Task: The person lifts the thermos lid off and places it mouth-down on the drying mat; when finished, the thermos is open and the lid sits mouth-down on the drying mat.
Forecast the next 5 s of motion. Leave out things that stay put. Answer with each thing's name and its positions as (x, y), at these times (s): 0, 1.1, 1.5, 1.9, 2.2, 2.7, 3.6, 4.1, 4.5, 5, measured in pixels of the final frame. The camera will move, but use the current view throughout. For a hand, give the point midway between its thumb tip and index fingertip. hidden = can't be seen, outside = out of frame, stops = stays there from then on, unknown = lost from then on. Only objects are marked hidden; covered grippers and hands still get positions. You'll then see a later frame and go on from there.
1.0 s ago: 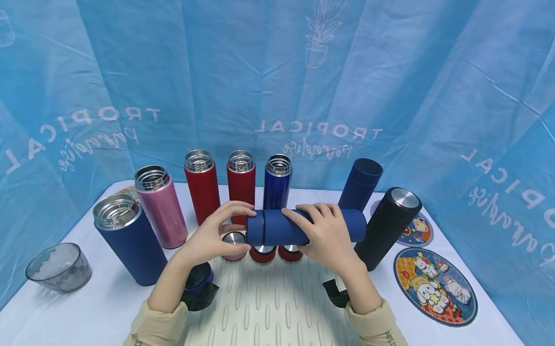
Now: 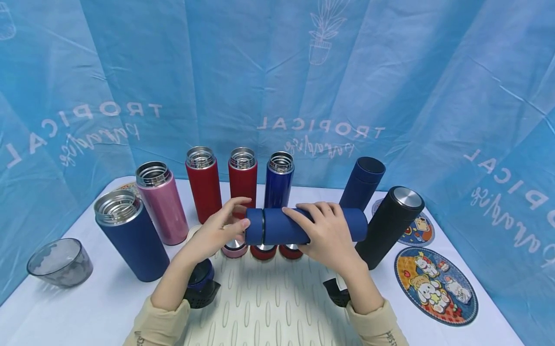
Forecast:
navy blue thermos body: (315, 226) (316, 226) (317, 225) (317, 226) (316, 226) (315, 227) (314, 226) (314, 224) (314, 220) (318, 204)
left hand: (248, 213) (250, 216) (251, 228) (251, 219) (250, 214) (249, 212) (252, 224) (247, 214) stops

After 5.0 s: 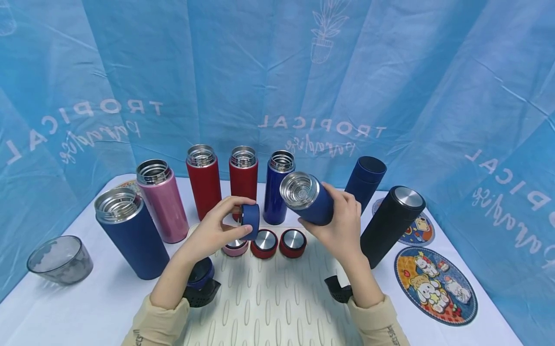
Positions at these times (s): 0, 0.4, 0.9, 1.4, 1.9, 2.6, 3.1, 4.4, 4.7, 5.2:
navy blue thermos body: (319, 204) (322, 200) (322, 196) (316, 192) stops
navy blue thermos lid: (250, 222) (250, 223) (250, 223) (251, 224) (252, 226) (245, 248) (237, 268) (235, 272) stops
left hand: (248, 215) (249, 216) (249, 217) (250, 217) (251, 218) (248, 245) (238, 265) (236, 268) stops
right hand: (306, 202) (315, 196) (318, 190) (312, 184) (310, 180) (310, 182) (311, 181) (311, 182) (311, 180) (331, 178)

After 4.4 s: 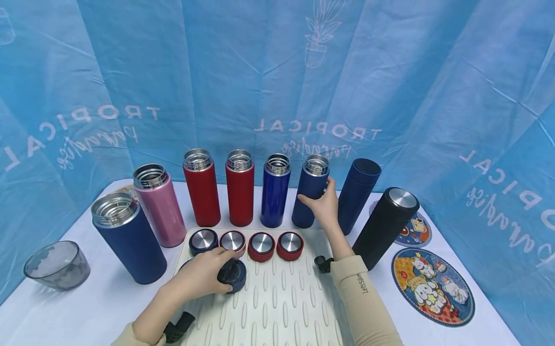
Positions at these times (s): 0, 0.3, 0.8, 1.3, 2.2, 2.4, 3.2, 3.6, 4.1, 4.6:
navy blue thermos body: (352, 202) (352, 202) (352, 202) (352, 202) (348, 195) (344, 196) (313, 209) (317, 217) (317, 220) (317, 226)
navy blue thermos lid: (365, 171) (365, 171) (365, 171) (365, 171) (360, 167) (355, 167) (294, 194) (282, 202) (272, 211) (265, 220)
left hand: (233, 271) (232, 271) (231, 271) (231, 271) (231, 273) (231, 272) (232, 272) (231, 273) (233, 252) (247, 222)
right hand: (307, 184) (307, 183) (326, 180) (351, 183) (345, 182) (339, 183) (304, 205) (296, 210) (291, 216) (285, 222)

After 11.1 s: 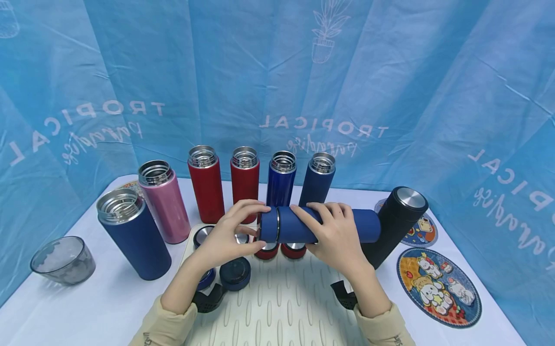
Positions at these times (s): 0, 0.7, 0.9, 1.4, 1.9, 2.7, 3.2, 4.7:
navy blue thermos lid: (269, 225) (266, 226) (265, 227) (262, 229) (265, 228) (262, 231) (267, 226) (258, 221)
left hand: (262, 226) (259, 217) (258, 215) (258, 214) (262, 229) (257, 216) (263, 234) (256, 214)

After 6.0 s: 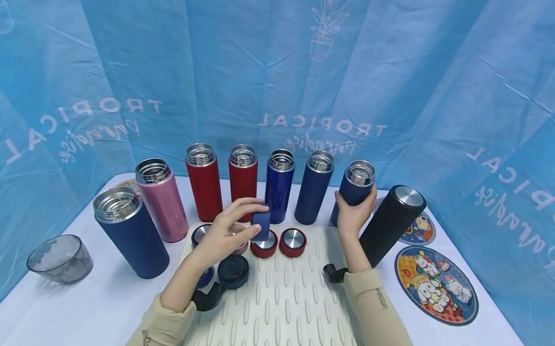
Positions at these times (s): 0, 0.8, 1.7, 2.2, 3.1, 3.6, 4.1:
navy blue thermos lid: (261, 224) (268, 243) (271, 270) (271, 271) stops
left hand: (258, 218) (271, 242) (273, 271) (273, 270) (272, 272) (271, 271) (268, 245)
right hand: (348, 185) (353, 185) (351, 183) (346, 183) (435, 192) (402, 216) (378, 226)

